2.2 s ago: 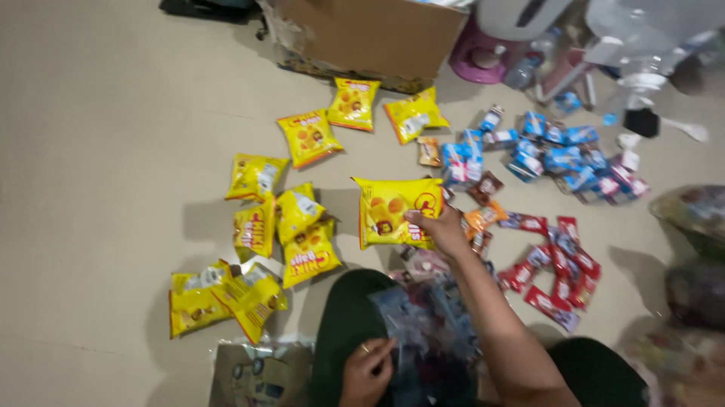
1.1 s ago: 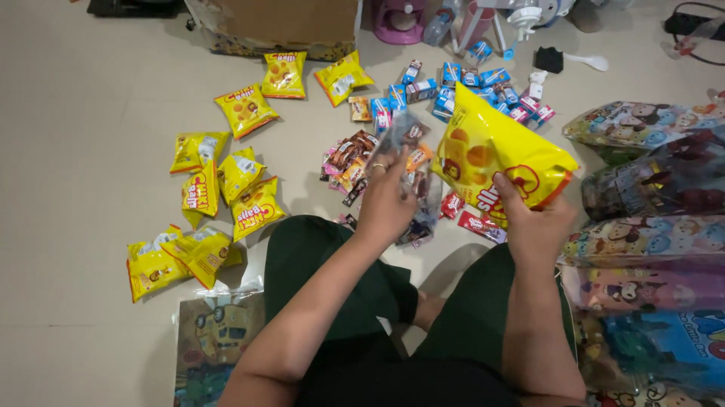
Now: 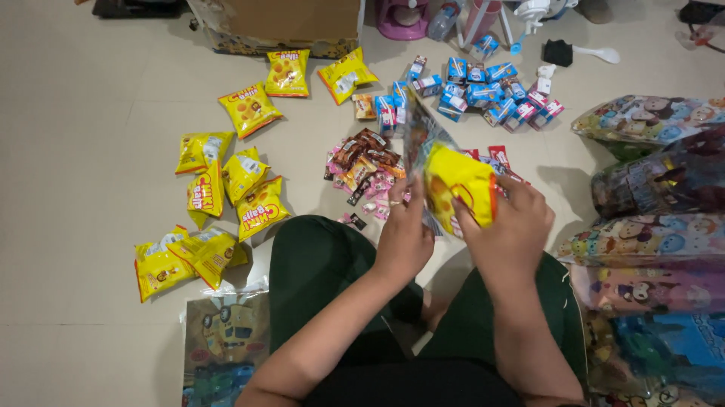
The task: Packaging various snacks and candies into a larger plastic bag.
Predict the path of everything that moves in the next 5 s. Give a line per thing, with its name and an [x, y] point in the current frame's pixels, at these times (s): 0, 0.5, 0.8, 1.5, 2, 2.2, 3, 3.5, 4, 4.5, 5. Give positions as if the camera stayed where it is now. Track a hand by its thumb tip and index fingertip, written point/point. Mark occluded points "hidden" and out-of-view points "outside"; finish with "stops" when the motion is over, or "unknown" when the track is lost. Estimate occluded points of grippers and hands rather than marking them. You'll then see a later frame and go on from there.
yellow Chiki Balls snack bag: [459, 188] [442, 203] [425, 214] [423, 204] [416, 232] [391, 218] [377, 178] [382, 198] [388, 221] [387, 207] hidden
dark printed plastic goodie bag: [419, 147] [417, 157] [408, 185] [411, 214] [429, 231] [395, 205] [382, 191] [402, 200] [398, 239] [410, 233] [439, 233]
small blue milk carton: [385, 113] [385, 113] [385, 113] [385, 113] [385, 113] [385, 113] [423, 122] [411, 223] [419, 235] [396, 221] [436, 207]
left hand: [421, 232]/[412, 172] [427, 237]/[404, 167] [421, 239]/[399, 176] [380, 240]/[398, 215] [371, 239]/[381, 215] [361, 233]/[370, 197] [350, 233]/[376, 186] [397, 265]/[394, 216] [391, 272]/[372, 209] [389, 268]/[367, 204] [422, 245]/[415, 214]
right hand: [461, 206]/[488, 198] [448, 229]/[471, 209] [439, 211]/[432, 196] [462, 199]/[452, 173] [468, 200]/[456, 172] [436, 118]/[426, 113] [425, 127]/[435, 120] [423, 267]/[446, 196] [420, 262]/[416, 215] [459, 228]/[443, 196] [472, 240]/[455, 212]

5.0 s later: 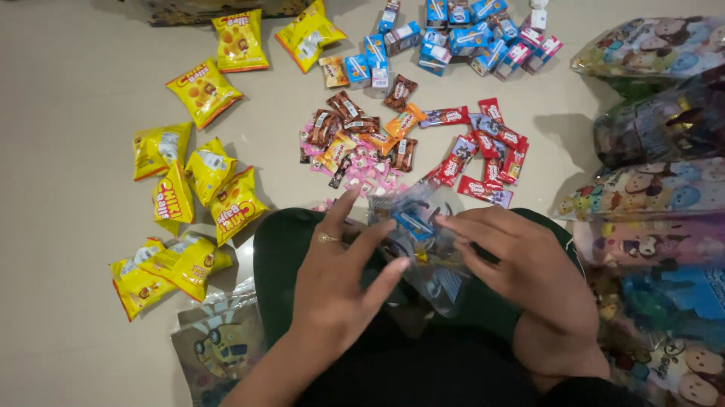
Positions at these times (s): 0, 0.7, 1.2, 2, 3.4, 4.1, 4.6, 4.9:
yellow Chiki Balls snack bag: hidden hidden [428, 218] [426, 237] [395, 236] [399, 241] hidden hidden
dark printed plastic goodie bag: [421, 243] [444, 240] [440, 201] [424, 246] [417, 261] [420, 254] [414, 256] [409, 247]
small blue milk carton: [413, 223] [433, 208] [449, 191] hidden [402, 214] hidden hidden hidden
red wafer packet: [485, 191] [485, 191] [485, 191] [485, 191] [447, 246] [416, 232] [388, 221] hidden
brown snack packet: [403, 154] [403, 154] [403, 154] [403, 154] [403, 154] [405, 151] [436, 261] hidden
left hand: [403, 261]/[391, 225] [447, 248]/[437, 222] unknown
right hand: [461, 244]/[438, 217] [484, 260]/[473, 234] [485, 242]/[475, 214] [479, 269]/[463, 251] [462, 265]/[486, 242] [403, 170]/[403, 157] [455, 331]/[447, 243] [524, 138]/[515, 114]

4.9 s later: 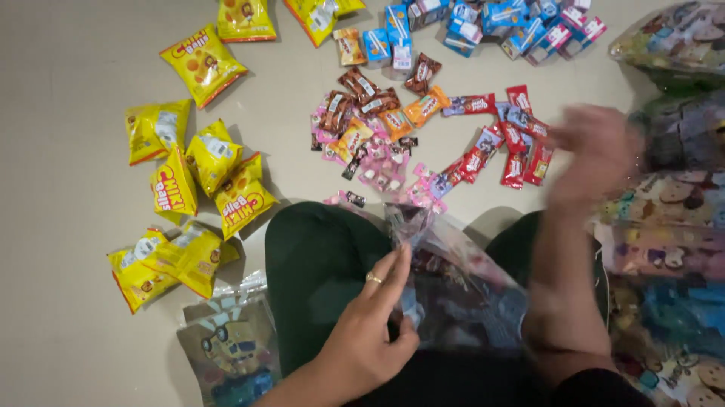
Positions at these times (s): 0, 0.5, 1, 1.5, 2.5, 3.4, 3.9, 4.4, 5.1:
dark printed plastic goodie bag: [455, 283] [445, 273] [444, 273] [485, 295] [448, 309] [440, 292] outside outside [646, 205]
small wrapped candies: [406, 144] [408, 146] [384, 154] [580, 332] hidden hidden hidden hidden hidden
left hand: [411, 321]/[408, 247] [396, 321]/[401, 244] [397, 321]/[402, 242] [429, 311]/[426, 234] [410, 332]/[440, 296] [376, 305]/[366, 260] [317, 276]/[290, 252] [316, 271]/[291, 247] [320, 265]/[292, 237]
right hand: [584, 158]/[570, 127] [414, 150]/[413, 126] [387, 163]/[381, 150] [575, 313]/[566, 305] [458, 317]/[458, 271] [477, 299]/[476, 293] [710, 63]/[717, 114] outside [702, 163]/[706, 157]

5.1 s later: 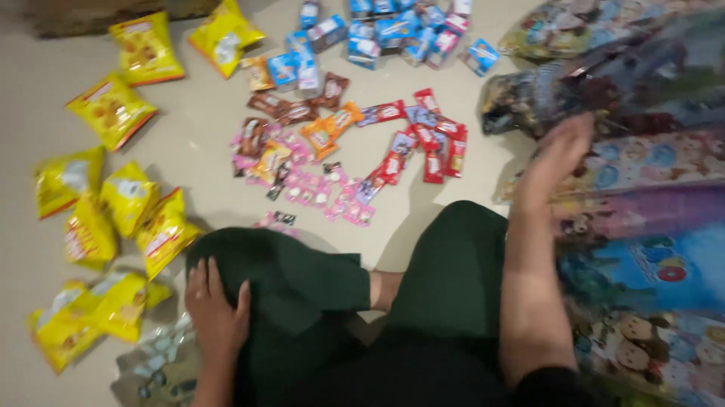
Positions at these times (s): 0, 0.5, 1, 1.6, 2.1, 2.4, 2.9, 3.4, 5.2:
blue Tayo plastic goodie bag: [159, 379] [159, 379] outside outside [110, 322] [162, 333] [217, 294] [218, 288] hidden
yellow Chiki Balls snack bag: [167, 232] [167, 232] [167, 232] [167, 232] [167, 232] [167, 232] [167, 232] [167, 232] [214, 171]
left hand: [242, 283]/[208, 259] [170, 362]/[118, 391] [164, 398]/[144, 398] [203, 377]/[220, 342] [95, 260]/[35, 241] [87, 306]/[32, 327] [320, 319]/[317, 277] [284, 303]/[283, 281] unknown
right hand: [574, 133]/[579, 128] [440, 186]/[437, 181] [434, 188]/[432, 183] [325, 300]/[327, 218] [305, 313]/[290, 275] [320, 271]/[323, 268] [326, 262]/[329, 242] [321, 284]/[321, 224] [221, 167]/[231, 165]

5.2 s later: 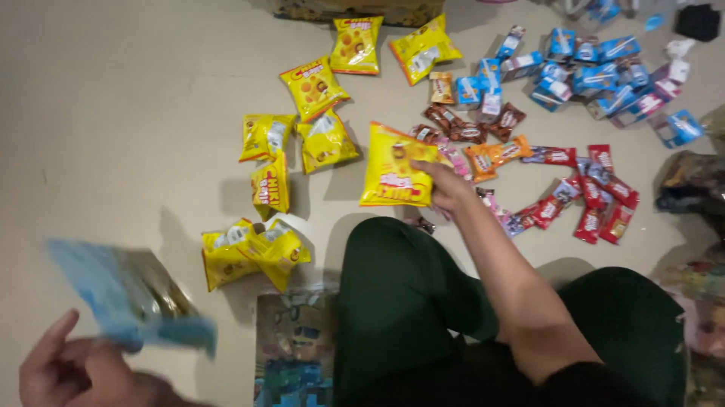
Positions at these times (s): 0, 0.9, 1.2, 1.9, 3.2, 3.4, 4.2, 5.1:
blue Tayo plastic goodie bag: hidden [466, 264] [478, 271] [466, 278] [396, 238] [391, 233] [406, 229] [416, 239]
yellow Chiki Balls snack bag: [399, 167] [666, 246] [715, 288] [549, 272] hidden hidden hidden hidden
small blue milk carton: [491, 105] [491, 105] [491, 105] [491, 105] [491, 105] [491, 105] [528, 165] hidden
right hand: [404, 165]/[404, 164] [671, 252]/[688, 236] [689, 279]/outside [557, 315]/[560, 293] [469, 201]/[453, 180] [479, 118]/[487, 107] [539, 162]/[539, 149] [407, 262]/[403, 252]

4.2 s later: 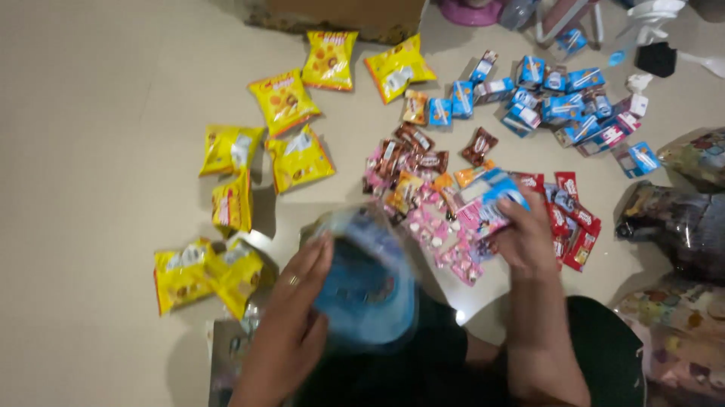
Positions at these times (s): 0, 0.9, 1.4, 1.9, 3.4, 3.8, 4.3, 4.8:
blue Tayo plastic goodie bag: [357, 277] [369, 286] [375, 291] [363, 271] [355, 255] [379, 286] [372, 275] [369, 269]
bunch of pink and black wrapped candies: hidden hidden hidden hidden hidden [441, 240] [454, 224] [464, 209]
left hand: [312, 315]/[333, 248] [333, 346]/[361, 273] [337, 333]/[366, 267] [343, 328]/[354, 253] [286, 301]/[336, 264] [326, 299]/[332, 268] [332, 311]/[349, 281] [350, 281]/[357, 254]
right hand: [499, 202]/[500, 188] [365, 301]/[361, 290] [477, 203]/[476, 196] [448, 201]/[452, 188] [406, 223]/[394, 194] [431, 249]/[441, 237] [455, 223]/[462, 218] [454, 212]/[461, 216]

